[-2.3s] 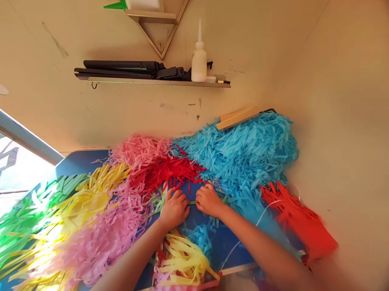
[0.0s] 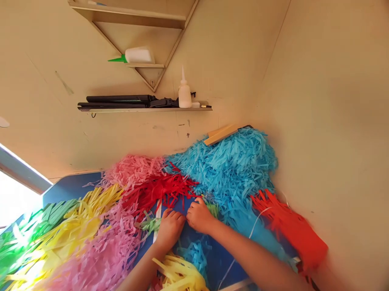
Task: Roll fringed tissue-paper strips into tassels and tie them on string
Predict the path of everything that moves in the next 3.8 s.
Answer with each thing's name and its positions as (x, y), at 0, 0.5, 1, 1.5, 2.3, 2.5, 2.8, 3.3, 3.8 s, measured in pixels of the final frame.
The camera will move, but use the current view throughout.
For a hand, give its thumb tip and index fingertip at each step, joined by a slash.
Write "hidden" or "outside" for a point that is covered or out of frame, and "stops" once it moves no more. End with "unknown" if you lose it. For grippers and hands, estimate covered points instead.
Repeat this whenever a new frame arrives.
light green tissue-paper tassel: (185, 217) (196, 242) (197, 265) (180, 257) (186, 243) (189, 245) (192, 248) stops
left hand: (183, 218)/(186, 220) (188, 232)/(195, 230) (194, 244)/(199, 243) (182, 225)/(182, 226) (194, 233)/(196, 237) (195, 236)/(198, 240) (197, 245)/(198, 241) (200, 244)/(201, 248) (200, 244)/(203, 247)
right hand: (188, 217)/(189, 220) (195, 235)/(198, 237) (196, 237)/(197, 239) (216, 204)/(216, 205) (199, 233)/(200, 227) (201, 235)/(198, 234) (202, 244)/(199, 242) (206, 243)/(204, 242) (208, 241)/(205, 242)

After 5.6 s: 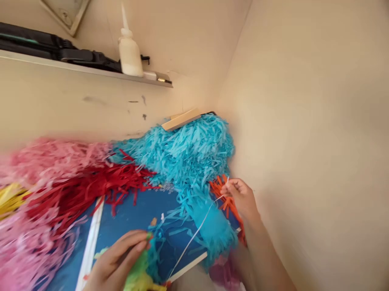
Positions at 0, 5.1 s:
light green tissue-paper tassel: (141, 257) outside
multicolored tassel garland: (146, 271) outside
right hand: (228, 183)/(224, 186) outside

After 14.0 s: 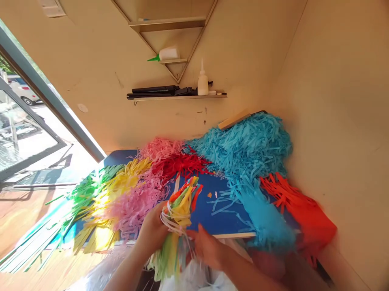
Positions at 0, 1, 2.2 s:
multicolored tassel garland: (177, 226) (207, 238) (201, 196)
white string: (173, 226) (199, 217) (200, 190)
left hand: (177, 218)/(179, 206) (197, 233)/(196, 229) (201, 187)/(204, 188)
right hand: (195, 231)/(180, 254) (200, 195)/(202, 202) (207, 191)/(209, 182)

